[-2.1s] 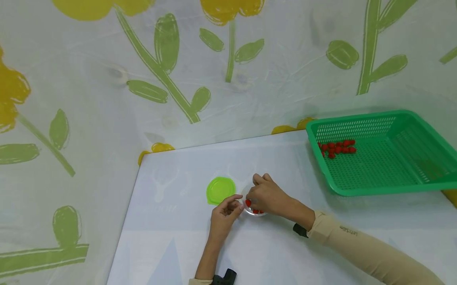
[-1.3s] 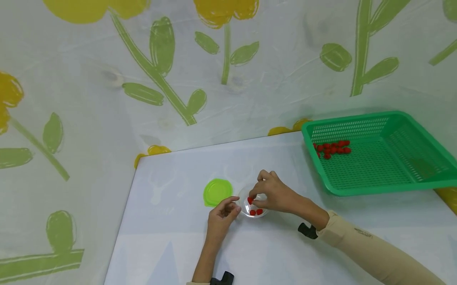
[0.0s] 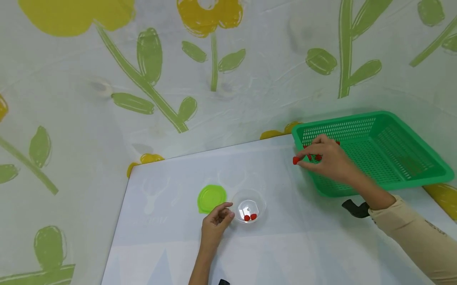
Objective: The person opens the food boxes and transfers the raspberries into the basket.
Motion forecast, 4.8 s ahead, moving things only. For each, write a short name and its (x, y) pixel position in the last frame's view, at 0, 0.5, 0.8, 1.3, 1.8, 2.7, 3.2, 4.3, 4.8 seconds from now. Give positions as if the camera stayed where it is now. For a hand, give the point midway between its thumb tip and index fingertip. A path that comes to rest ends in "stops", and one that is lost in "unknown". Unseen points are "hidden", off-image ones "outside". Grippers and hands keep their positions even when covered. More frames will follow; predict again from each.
red raspberry: (296, 160) (314, 148) (322, 142) (322, 144) (323, 151) hidden hidden hidden hidden
right hand: (298, 163) (318, 150) (323, 144) (324, 146) (325, 152) (322, 147) (293, 165) (251, 209) (248, 216)

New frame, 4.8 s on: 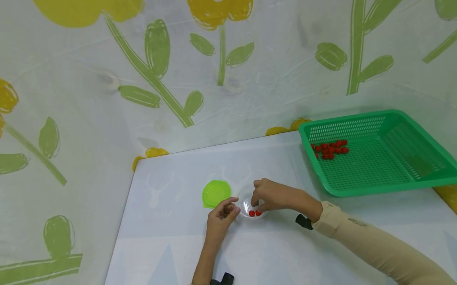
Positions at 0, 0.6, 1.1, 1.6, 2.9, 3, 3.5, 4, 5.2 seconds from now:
red raspberry: (258, 213) (258, 213) (256, 210) (259, 198) (325, 145) (329, 144) (334, 144) (336, 149) hidden
right hand: (254, 212) (254, 215) (254, 216) (259, 203) (328, 147) (331, 145) (336, 146) (337, 154) (309, 157)

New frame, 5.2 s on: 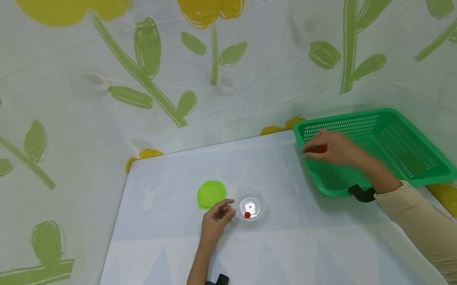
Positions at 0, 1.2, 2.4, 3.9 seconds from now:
red raspberry: (247, 215) (247, 215) (248, 208) (320, 152)
right hand: (303, 156) (247, 212) (247, 212) (322, 153)

